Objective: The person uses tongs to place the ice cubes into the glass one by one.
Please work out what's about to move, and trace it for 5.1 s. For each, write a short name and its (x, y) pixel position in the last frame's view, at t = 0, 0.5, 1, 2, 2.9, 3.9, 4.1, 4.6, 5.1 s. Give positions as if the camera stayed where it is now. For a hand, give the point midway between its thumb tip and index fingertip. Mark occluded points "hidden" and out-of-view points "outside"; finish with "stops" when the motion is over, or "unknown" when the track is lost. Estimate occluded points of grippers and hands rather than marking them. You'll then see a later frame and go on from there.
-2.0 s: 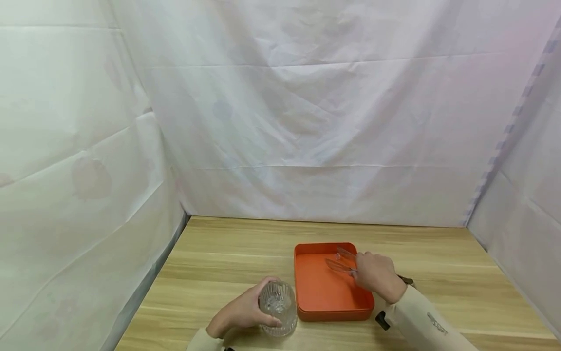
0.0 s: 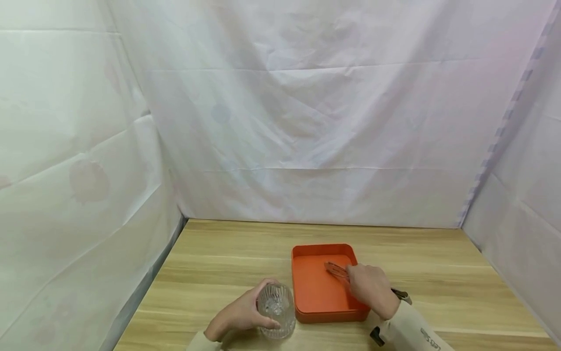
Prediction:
metal tongs: (345, 276) (344, 275) (344, 271) (339, 270) (328, 273) (309, 282) (307, 284) (305, 287) (304, 288)
clear ice cube: (328, 265) (325, 264) (324, 259) (313, 257) (298, 261) (277, 273) (275, 275) (274, 279) (273, 304)
right hand: (352, 284) (348, 285) (349, 282) (345, 284) (332, 287) (312, 295) (310, 298) (308, 301) (307, 302)

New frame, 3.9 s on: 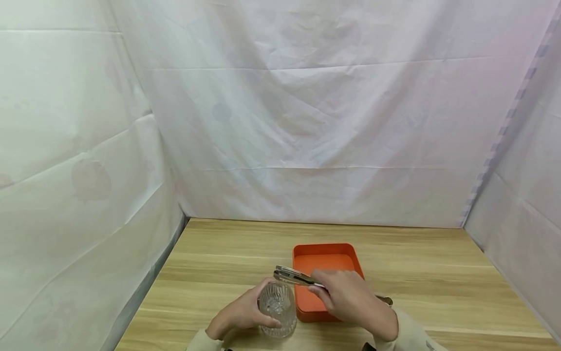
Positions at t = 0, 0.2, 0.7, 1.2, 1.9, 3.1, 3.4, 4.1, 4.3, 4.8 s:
metal tongs: (309, 282) (308, 284) (305, 286) (305, 288) (311, 283) (369, 263) (381, 267) (387, 275) (386, 277) (386, 281)
clear ice cube: (278, 272) (276, 274) (275, 278) (274, 304) hidden hidden hidden hidden hidden hidden
right hand: (313, 295) (311, 297) (308, 300) (308, 301) (309, 293) (366, 267) (379, 271) (389, 278) (388, 282) (388, 288)

